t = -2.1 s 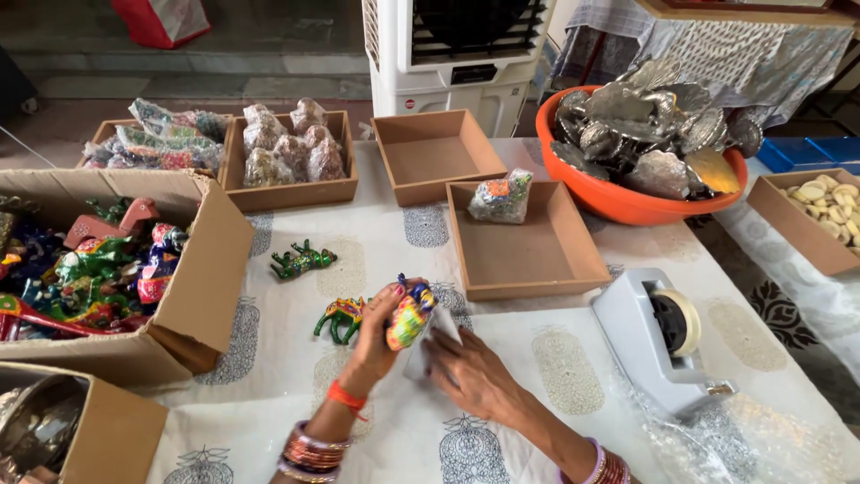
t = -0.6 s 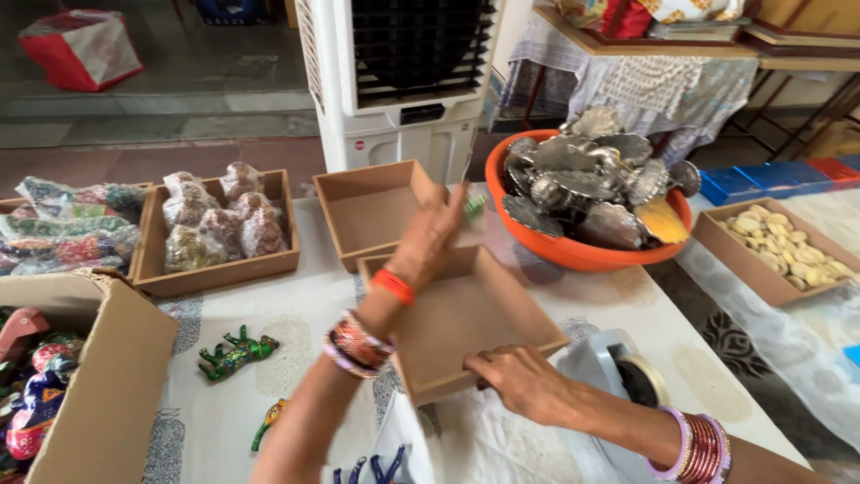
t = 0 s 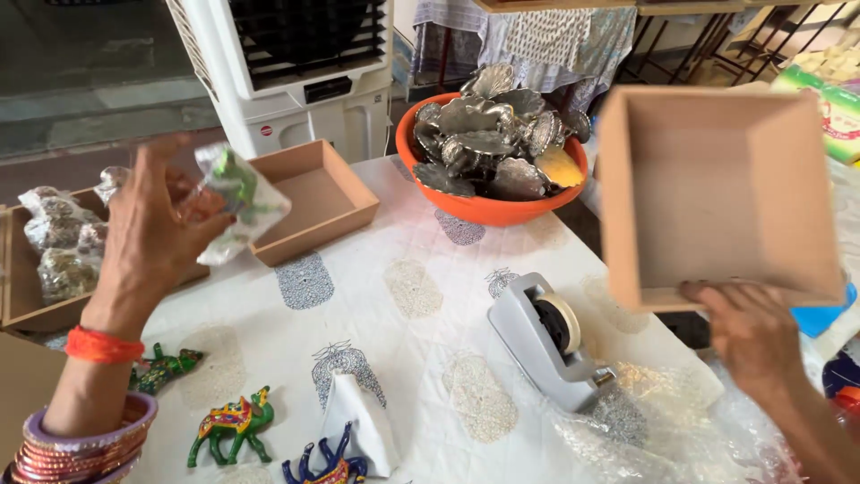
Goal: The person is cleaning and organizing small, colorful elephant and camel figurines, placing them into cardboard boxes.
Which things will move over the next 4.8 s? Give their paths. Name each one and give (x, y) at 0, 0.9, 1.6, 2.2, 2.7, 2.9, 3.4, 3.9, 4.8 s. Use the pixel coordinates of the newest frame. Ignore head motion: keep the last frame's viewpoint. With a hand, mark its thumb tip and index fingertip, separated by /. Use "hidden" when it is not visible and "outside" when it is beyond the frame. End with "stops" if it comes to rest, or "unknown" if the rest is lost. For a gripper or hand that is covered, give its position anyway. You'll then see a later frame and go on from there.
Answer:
bubble-wrapped green camel figurine: (235, 202) (276, 246) (290, 258) (341, 175) (316, 168) (306, 196) (285, 212) (283, 214) (276, 214)
shallow brown cardboard tray: (719, 199) (590, 268) (537, 251) stops
square brown cardboard tray: (298, 199) (298, 199) (298, 199) (282, 190) (303, 227) (310, 240) (304, 243) stops
left hand: (231, 215)/(180, 139) (274, 267)/(248, 201) (290, 277)/(257, 213) (302, 224)/(278, 196) (293, 289)/(309, 268) (293, 311)/(313, 287) (294, 315)/(309, 288) stops
right hand: (711, 305)/(686, 290) (629, 327)/(609, 314) (414, 265)/(397, 209) (348, 176)/(350, 157) (322, 169)/(329, 152) (315, 193)/(318, 176) (290, 208)/(290, 193) (287, 212)/(283, 196) (282, 213)/(283, 190)

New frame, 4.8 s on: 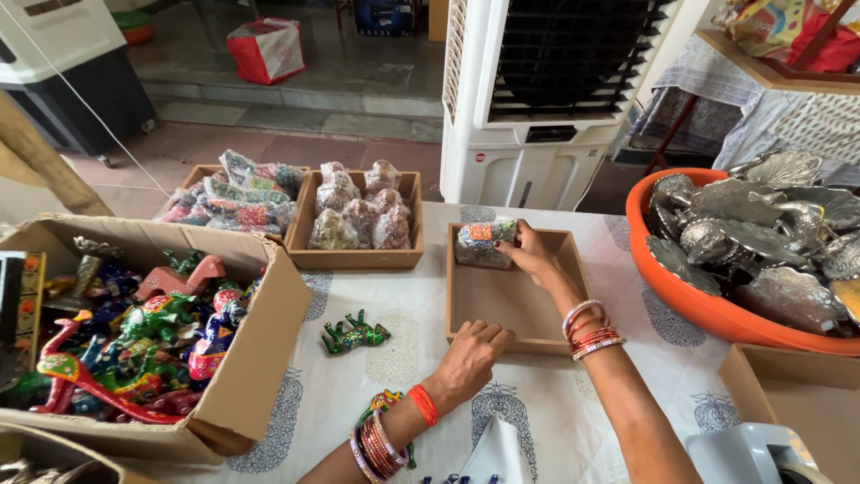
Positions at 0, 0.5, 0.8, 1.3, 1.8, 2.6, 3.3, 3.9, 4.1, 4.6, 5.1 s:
blue painted camel figurine: (460, 480) (460, 480) hidden hidden hidden outside (480, 471) (489, 457) (492, 453) (500, 442) (505, 448)
white cleaning cloth: (496, 452) (496, 452) (496, 452) (496, 452) (496, 452) (496, 452) (527, 439) (492, 423) (495, 426) (517, 415) (496, 424)
left hand: (486, 354)/(510, 335) (483, 353)/(515, 327) (478, 418)/(499, 396) (460, 465)/(470, 453) (452, 469)/(461, 455) outside/(480, 472) (459, 440)/(486, 446) (487, 422)/(515, 412) (488, 423)/(517, 411) (479, 424)/(508, 403) (487, 427)/(492, 390)
right hand: (497, 244)/(504, 223) (499, 254)/(511, 229) (492, 254)/(507, 227) (497, 251)/(510, 230) (502, 263)/(512, 233) (524, 447)/(537, 394) (536, 432)/(535, 435) (504, 456)/(492, 419) (506, 455)/(508, 404) (516, 444)/(526, 396) (505, 462)/(508, 419)

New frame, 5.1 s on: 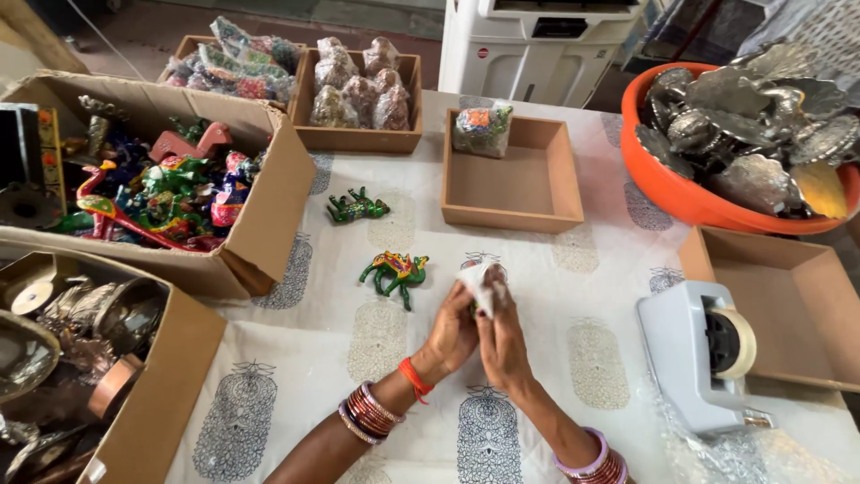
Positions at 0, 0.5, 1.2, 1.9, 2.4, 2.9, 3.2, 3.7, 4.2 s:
white cleaning cloth: (480, 284) (515, 295) (503, 292) (504, 297) (509, 297) (486, 285) (480, 283) (518, 269) (512, 263)
left hand: (471, 291)/(478, 264) (482, 293)/(487, 289) (480, 286)/(489, 293) (481, 293)/(491, 295) (476, 285)/(489, 293) (457, 279)/(483, 282) (469, 293)/(497, 290) (465, 289)/(497, 294) (470, 284)/(499, 291)
right hand: (484, 312)/(490, 278) (529, 302)/(528, 285) (518, 307)/(504, 287) (513, 309)/(504, 288) (511, 308)/(504, 289) (502, 324)/(495, 289) (479, 320)/(487, 281) (509, 299)/(515, 270) (508, 291)/(521, 264)

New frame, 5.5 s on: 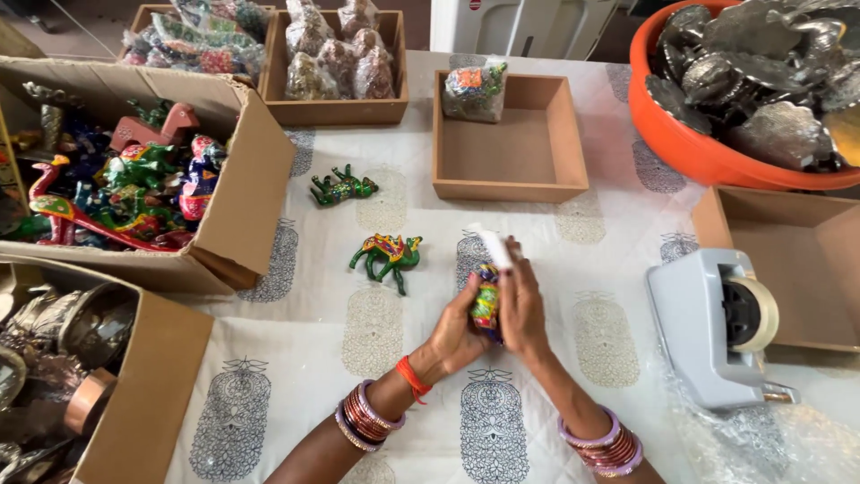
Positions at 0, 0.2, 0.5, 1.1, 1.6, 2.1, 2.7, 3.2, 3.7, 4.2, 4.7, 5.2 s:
blue painted camel figurine: (485, 304) (486, 303) (487, 301) (467, 303) (468, 283) (468, 262) (476, 248) (481, 250) (483, 273) (490, 271) stops
white cleaning cloth: (493, 250) (454, 270) (492, 250) (467, 265) (455, 276) (438, 285) (456, 277) (473, 269) (563, 245) (498, 239) (497, 242) (503, 254)
left hand: (467, 275)/(504, 276) (457, 267)/(488, 258) (466, 273)/(500, 277) (460, 274)/(493, 273) (449, 272)/(482, 269) (451, 267)/(484, 257) (454, 248)/(487, 242) (462, 248)/(491, 249) (464, 249)/(493, 252) (475, 254)/(501, 252) (477, 255)/(497, 238) (474, 254)/(500, 245)
right hand: (498, 279)/(495, 248) (480, 297)/(482, 260) (500, 275)/(499, 243) (488, 291)/(492, 255) (473, 315)/(488, 273) (445, 323)/(467, 266) (453, 305)/(495, 248) (469, 289)/(482, 274) (559, 254)/(563, 232) (501, 270)/(509, 236) stops

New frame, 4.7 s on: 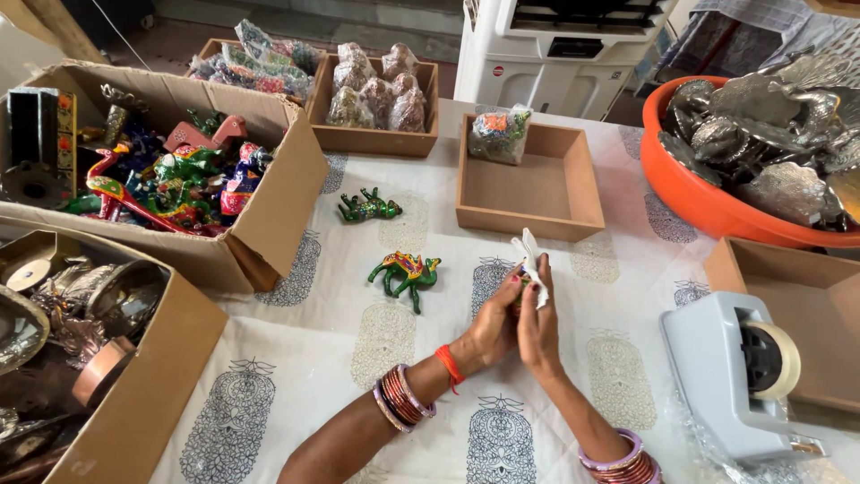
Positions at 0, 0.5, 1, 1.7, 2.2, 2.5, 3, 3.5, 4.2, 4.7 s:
blue painted camel figurine: (520, 289) (521, 291) (514, 288) (509, 286) (506, 284) (500, 281) (499, 273) (488, 272) (494, 281) (508, 291)
white cleaning cloth: (532, 263) (537, 276) (529, 275) (501, 285) (523, 272) (516, 278) (508, 269) (502, 266) (513, 299) (518, 267)
left hand: (511, 276)/(529, 265) (509, 275)/(532, 270) (507, 275)/(524, 265) (473, 262)/(507, 259) (477, 261)/(515, 258) (472, 259)/(498, 247) (477, 261)/(498, 251) (466, 259)/(483, 248) (464, 258)/(479, 254) (494, 266)/(515, 253)
right hand: (533, 287)/(544, 257) (534, 289)/(541, 262) (523, 296)/(534, 264) (493, 310)/(511, 269) (529, 292)/(533, 259) (526, 292)/(525, 268) (510, 311)/(505, 281) (505, 318)/(499, 280) (530, 292)/(517, 279) (522, 297)/(531, 264)

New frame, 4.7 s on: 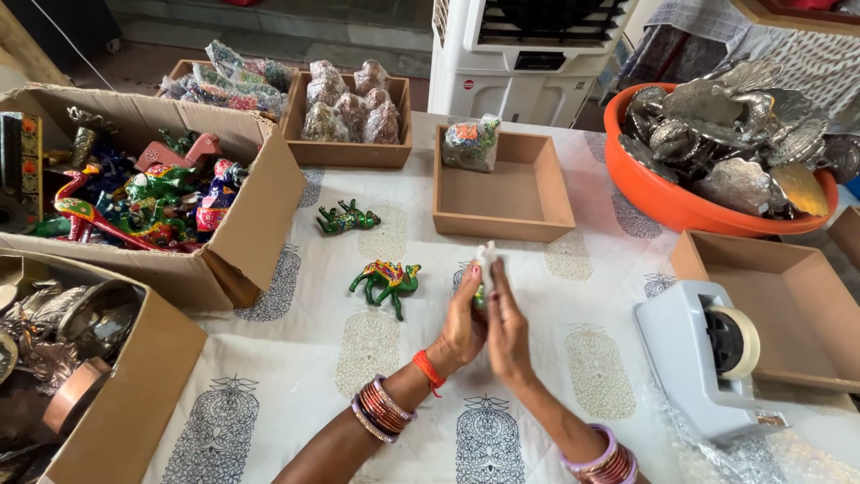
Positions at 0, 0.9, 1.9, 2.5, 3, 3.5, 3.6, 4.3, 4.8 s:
blue painted camel figurine: (480, 290) (487, 299) (490, 295) (469, 283) (469, 265) (478, 269) (490, 272) (492, 271) (489, 278)
white cleaning cloth: (488, 266) (504, 272) (510, 274) (484, 296) (480, 307) (498, 295) (508, 286) (508, 300) (507, 279)
left hand: (464, 267)/(484, 254) (484, 277)/(496, 275) (488, 279)/(501, 277) (466, 264)/(479, 251) (467, 262)/(474, 242) (486, 274)/(485, 245) (495, 280)/(493, 249) (494, 278)/(495, 250) (494, 285)/(493, 259)
right hand: (493, 294)/(500, 262) (498, 290)/(511, 261) (502, 289)/(514, 261) (474, 317)/(491, 281) (471, 329)/(482, 289) (496, 314)/(490, 286) (502, 306)/(495, 282) (505, 309)/(509, 270) (499, 296)/(518, 258)

